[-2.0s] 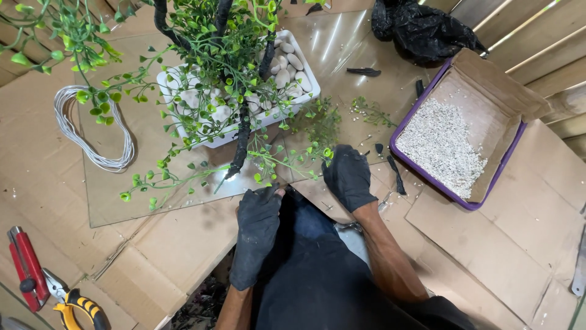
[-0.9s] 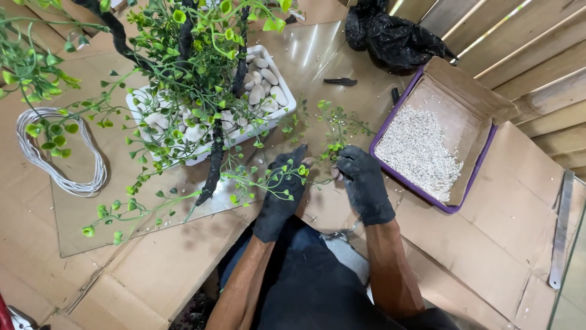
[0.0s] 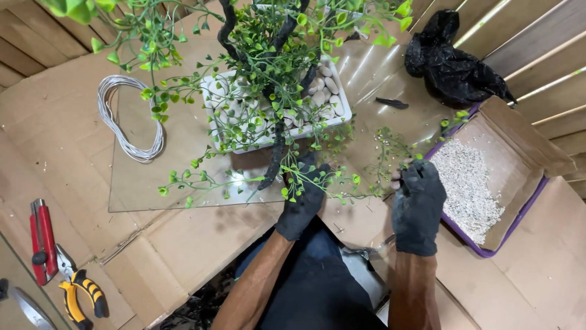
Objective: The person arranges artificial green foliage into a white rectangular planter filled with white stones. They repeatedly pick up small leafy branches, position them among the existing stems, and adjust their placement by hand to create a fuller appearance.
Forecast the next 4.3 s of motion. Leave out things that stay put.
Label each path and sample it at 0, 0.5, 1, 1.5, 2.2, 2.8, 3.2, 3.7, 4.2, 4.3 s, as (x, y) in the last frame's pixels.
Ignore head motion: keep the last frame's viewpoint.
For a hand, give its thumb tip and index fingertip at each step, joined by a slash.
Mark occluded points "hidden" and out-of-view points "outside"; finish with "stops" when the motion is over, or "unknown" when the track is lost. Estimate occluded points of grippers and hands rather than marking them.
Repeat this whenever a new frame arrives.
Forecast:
green leafy sprig: (440, 138) (436, 163) (260, 263) (198, 250) (210, 265) (202, 241) (202, 212) (200, 202) stops
left hand: (297, 170)/(313, 156) (292, 177)/(289, 184) (291, 266)/(270, 239) (236, 249)/(232, 249) (245, 241)/(247, 232) (250, 217)/(246, 221) (244, 202)/(239, 202) (245, 182)/(228, 186) (248, 185)/(237, 182) (252, 180)/(242, 178)
right hand: (402, 169)/(404, 163) (395, 203)/(392, 194) (310, 272)/(292, 259) (267, 248)/(268, 226) (266, 238)/(265, 231) (264, 231)/(262, 223) (279, 228)/(284, 218) (268, 215)/(278, 189) (263, 214)/(268, 194) (260, 215)/(263, 195)

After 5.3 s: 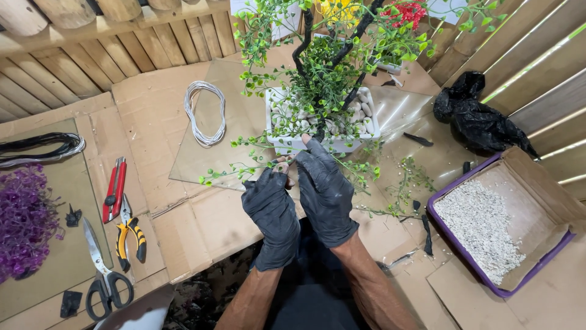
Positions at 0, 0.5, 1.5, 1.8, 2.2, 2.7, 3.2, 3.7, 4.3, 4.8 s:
green leafy sprig: (244, 171) (243, 170) (252, 174) (256, 178) (262, 170) (271, 164) (274, 162) (271, 176) stops
left hand: (280, 168)/(286, 174) (277, 170)/(281, 175) (297, 149)/(284, 167) (287, 161)/(269, 174) (298, 152)/(281, 166) (305, 151)/(289, 166) (304, 158)/(289, 169) (304, 168)/(289, 177) (291, 170)/(277, 158) (289, 166)/(284, 160)
right hand: (298, 168)/(298, 150) (299, 167)/(298, 151) (295, 166)/(295, 147) (293, 164)/(302, 142) (292, 164)/(298, 147) (305, 162)/(306, 148) (302, 153)/(312, 142) (310, 168)/(317, 150) (353, 180)/(356, 180) (382, 143)/(374, 133)

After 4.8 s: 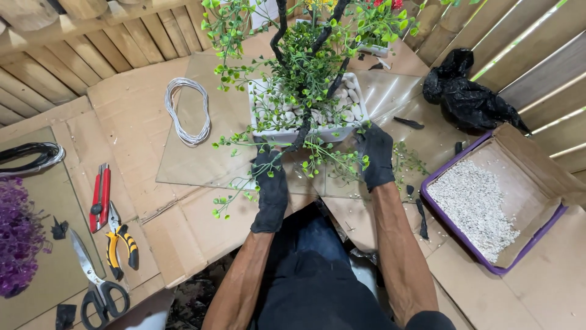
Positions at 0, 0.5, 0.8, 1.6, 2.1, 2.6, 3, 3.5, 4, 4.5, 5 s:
green leafy sprig: (346, 163) (346, 163) (346, 163) (346, 163) (346, 163) (346, 163) (346, 163) (346, 163) (368, 159) (399, 154) (391, 179)
left hand: (278, 160)/(272, 153) (266, 143)/(263, 135) (267, 139)/(266, 137) (266, 128)/(262, 129) (267, 121)/(265, 123) (270, 120)/(266, 116) (266, 120)/(264, 111) (267, 159)/(276, 155) (322, 175)/(309, 177) (332, 188)/(320, 189) (348, 212)/(342, 200)
right hand: (371, 129)/(363, 119) (351, 133)/(359, 126) (358, 131)/(359, 124) (353, 134)/(359, 130) (350, 136)/(357, 133) (350, 136)/(356, 134) (350, 136)/(357, 133) (372, 154)/(377, 143) (360, 183)/(361, 179) (382, 179)/(380, 171) (377, 199)/(374, 198)

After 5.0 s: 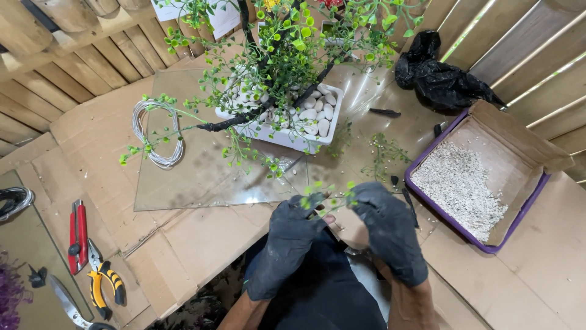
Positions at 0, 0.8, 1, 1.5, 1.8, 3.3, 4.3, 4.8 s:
green leafy sprig: (328, 198) (257, 222) (250, 224) (253, 222) (247, 220) (213, 231) (208, 216) (228, 207)
left hand: (326, 216)/(319, 204) (303, 230)/(284, 225) (296, 226)/(284, 219) (301, 225)/(295, 218) (293, 225)/(285, 221) (275, 222)/(245, 225) (260, 214)/(268, 201) (297, 203)/(229, 231)
right hand: (351, 200)/(349, 198) (299, 226)/(295, 224) (296, 229)/(292, 226) (301, 227)/(301, 228) (281, 231)/(283, 229) (346, 248)/(369, 202) (365, 245)/(339, 222) (407, 234)/(386, 210)

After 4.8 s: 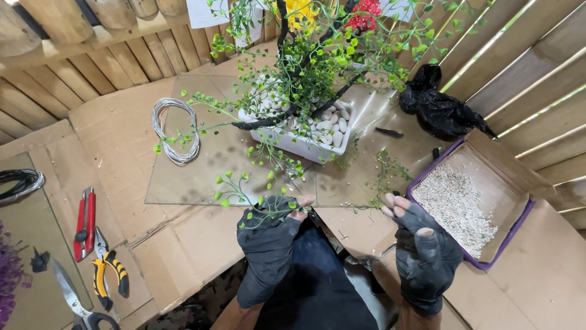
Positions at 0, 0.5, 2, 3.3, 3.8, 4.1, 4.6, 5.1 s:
green leafy sprig: (253, 200) (309, 204) (225, 208) (205, 153) (200, 154) (199, 150) (195, 144) (196, 140)
left hand: (312, 204)/(248, 225) (300, 216)/(325, 211) (275, 189)/(258, 191) (245, 150)/(228, 141) (235, 156)/(220, 145) (229, 153)/(215, 145) (241, 144)/(228, 138) (234, 125)/(242, 136)
right hand: (423, 232)/(403, 211) (487, 242)/(473, 220) (283, 182)/(280, 173) (252, 125)/(248, 123) (247, 124)/(243, 119) stops

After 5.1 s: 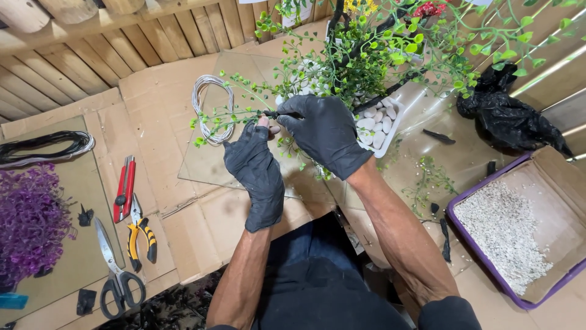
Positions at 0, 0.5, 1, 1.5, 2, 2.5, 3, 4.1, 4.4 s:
green leafy sprig: (229, 126) (229, 125) (226, 124) (225, 121) (225, 120) (225, 121) (224, 122) (241, 137) (239, 135)
left hand: (268, 114)/(275, 126) (269, 114)/(274, 126) (272, 120)/(271, 129) (270, 115)/(272, 130) (266, 112)/(274, 129) (265, 112)/(274, 128) (268, 113)/(275, 128) (282, 133)/(267, 125) (272, 129)/(256, 123)

